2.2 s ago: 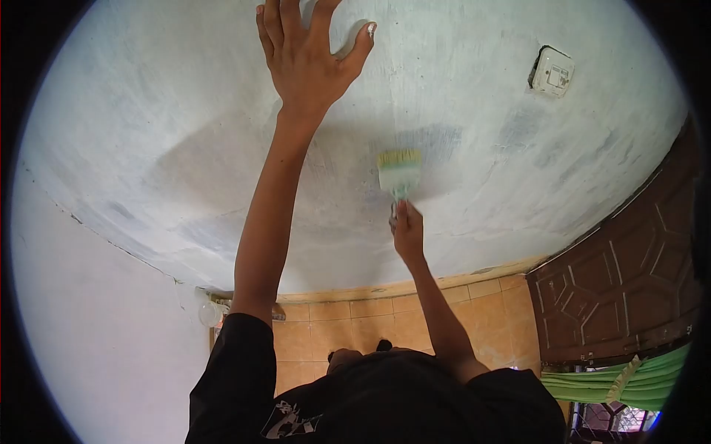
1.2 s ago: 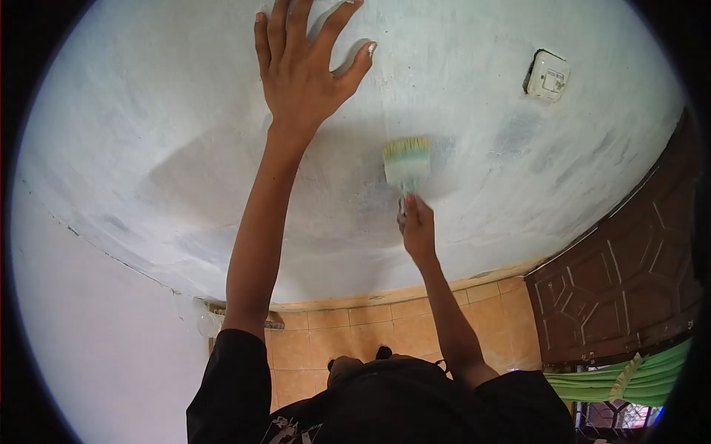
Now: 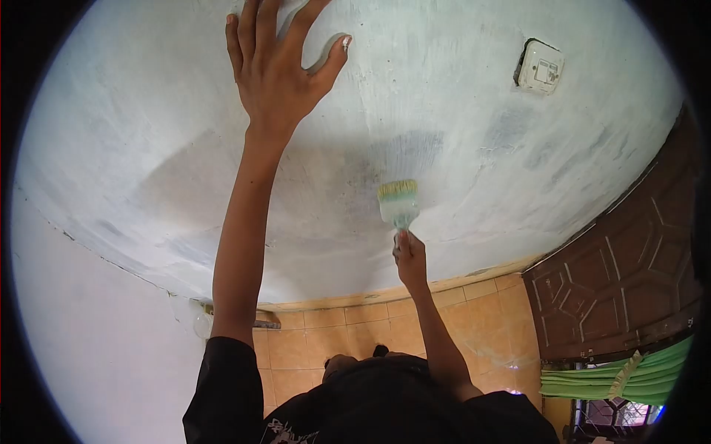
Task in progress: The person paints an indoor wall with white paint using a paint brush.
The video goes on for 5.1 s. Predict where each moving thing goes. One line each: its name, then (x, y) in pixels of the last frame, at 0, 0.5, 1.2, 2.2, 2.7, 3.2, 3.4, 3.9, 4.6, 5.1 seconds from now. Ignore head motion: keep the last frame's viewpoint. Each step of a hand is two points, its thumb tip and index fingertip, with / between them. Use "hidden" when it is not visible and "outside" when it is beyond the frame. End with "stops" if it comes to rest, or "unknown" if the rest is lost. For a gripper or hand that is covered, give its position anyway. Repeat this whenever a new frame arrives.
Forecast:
green paint brush with yellow bristles: (399, 206) (404, 207) (426, 195) (403, 222) (389, 225) (371, 221) (370, 218) (362, 225) (358, 228) (385, 220)
right hand: (404, 230)/(400, 249) (410, 229)/(406, 248) (426, 223)/(421, 244) (405, 243)/(398, 259) (392, 246)/(389, 262) (377, 241)/(376, 258) (374, 239)/(373, 253) (365, 244)/(364, 258) (362, 250)/(361, 264) (389, 243)/(387, 258)

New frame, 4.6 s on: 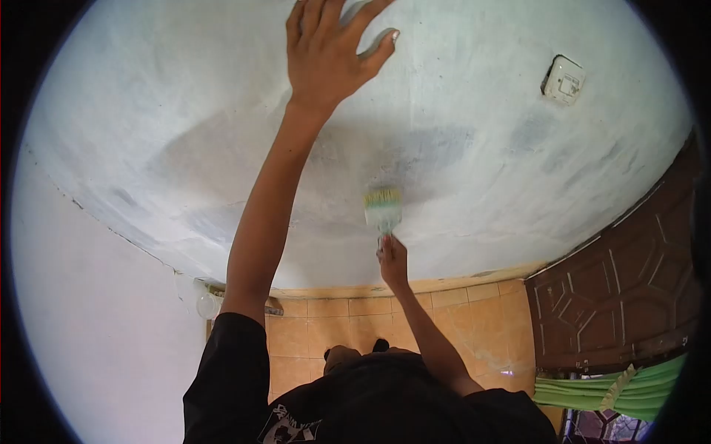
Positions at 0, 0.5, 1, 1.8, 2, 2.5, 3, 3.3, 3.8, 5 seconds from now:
green paint brush with yellow bristles: (383, 213) (410, 208) (442, 184) (394, 233) (359, 243) (244, 290) (192, 336) (183, 341) (192, 313) (208, 308)
left hand: (386, 30)/outside (387, 31)/outside (387, 31)/outside (354, 278)/(351, 267) (325, 300)/(323, 290) (244, 340)/(240, 331) (191, 366)/(190, 359) (183, 371)/(183, 365) (182, 351)/(183, 349) (201, 315)/(197, 311)
right hand: (386, 235)/(382, 249) (413, 229)/(409, 245) (440, 205)/(435, 222) (407, 251)/(393, 258) (373, 264)/(368, 266) (258, 310)/(261, 309) (204, 351)/(206, 349) (192, 353)/(195, 349) (199, 319)/(206, 316) (209, 305)/(211, 303)

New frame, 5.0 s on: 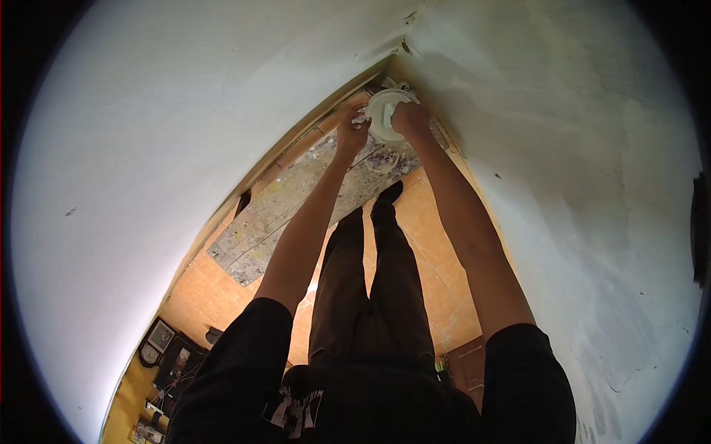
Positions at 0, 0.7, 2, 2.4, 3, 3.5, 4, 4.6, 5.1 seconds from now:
green paint brush with yellow bristles: (389, 115) (385, 114) (395, 109) (392, 109) (388, 111) (394, 116) (401, 135) stops
left hand: (371, 118)/(366, 103) (370, 119)/(365, 104) (370, 120)/(364, 105) (370, 120)/(364, 106) (371, 120)/(364, 107) (370, 120)/(364, 106) (369, 120)/(362, 108) (363, 163)/(360, 157) (368, 161)/(364, 156)
right hand: (398, 117)/(402, 116) (390, 117)/(393, 116) (399, 110)/(403, 109) (398, 112)/(399, 112) (396, 112)/(395, 112) (401, 116)/(410, 114) (407, 153)/(415, 161) (412, 154)/(409, 155) (409, 155)/(406, 156)

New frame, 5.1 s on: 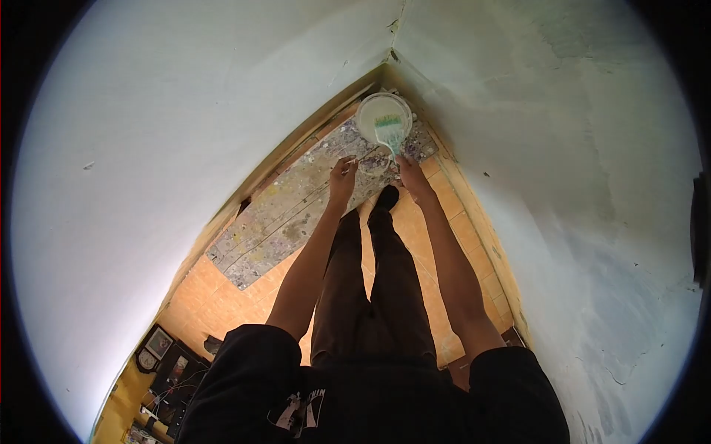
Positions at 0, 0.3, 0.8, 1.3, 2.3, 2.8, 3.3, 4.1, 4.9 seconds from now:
green paint brush with yellow bristles: (390, 134) (386, 128) (386, 125) (388, 132) (436, 150) (497, 299) (533, 396) (584, 405) (601, 432)
left hand: (357, 161)/(354, 157) (360, 161)/(357, 156) (359, 156)/(356, 151) (359, 133)/(349, 122) (353, 203)/(351, 188) (418, 301)/(420, 284) (490, 383)/(496, 368) (552, 399)/(555, 388) (590, 427)/(594, 426)
right hand: (396, 154)/(394, 156) (390, 149)/(388, 159) (391, 144)/(392, 158) (394, 148)/(396, 164) (441, 184)/(429, 200) (487, 329)/(463, 326) (514, 408)/(497, 411) (570, 413)/(562, 412) (592, 434)/(588, 431)

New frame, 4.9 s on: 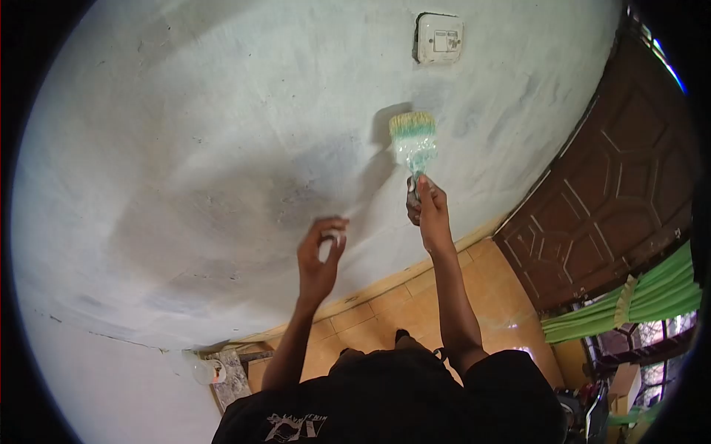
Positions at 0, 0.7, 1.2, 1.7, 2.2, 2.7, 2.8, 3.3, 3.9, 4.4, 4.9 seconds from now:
green paint brush with yellow bristles: (414, 144) (419, 159) (414, 168) (414, 178) (413, 186) (416, 191) (420, 175) (434, 140) (439, 114) (433, 134) (419, 178)
left hand: (341, 236)/(341, 224) (377, 31)/(383, 21) (388, 39)/(383, 21) (387, 37)/(388, 24) (392, 37)/(391, 22) (392, 39)/(392, 24) (390, 37)/(391, 23) (393, 39)/(385, 27) stops
right hand: (421, 174)/(413, 195) (427, 179)/(424, 198) (422, 186)/(420, 206) (422, 196)/(421, 215) (421, 201)/(420, 220) (422, 206)/(423, 225) (427, 194)/(426, 214) (445, 162)/(439, 184) (450, 139)/(447, 162) (444, 158)/(442, 182) (429, 198)/(427, 218)

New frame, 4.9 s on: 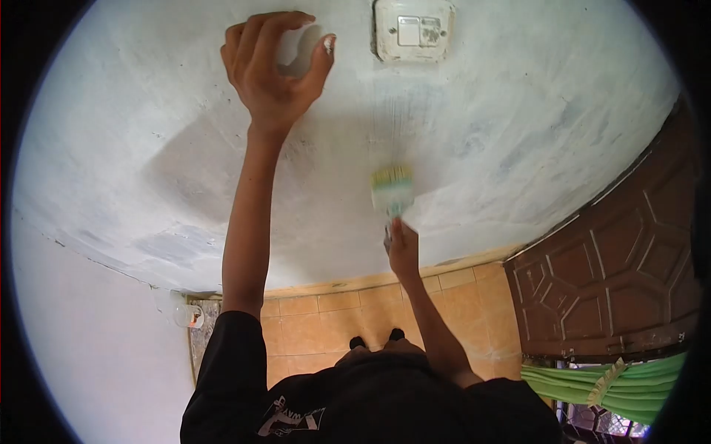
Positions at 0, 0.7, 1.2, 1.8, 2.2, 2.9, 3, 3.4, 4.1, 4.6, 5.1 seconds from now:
green paint brush with yellow bristles: (392, 194) (376, 143) (418, 120) (396, 150) (388, 186) (398, 177) (394, 199) (380, 186) (405, 154) (425, 172) (436, 174)
right hand: (395, 219)/(390, 240) (381, 172)/(379, 197) (422, 155)/(415, 180) (402, 179)/(397, 203) (392, 209)/(388, 229) (401, 200)/(397, 222) (397, 223)/(395, 245) (385, 208)/(385, 230) (412, 186)/(408, 213) (427, 200)/(420, 223) (439, 201)/(432, 223)

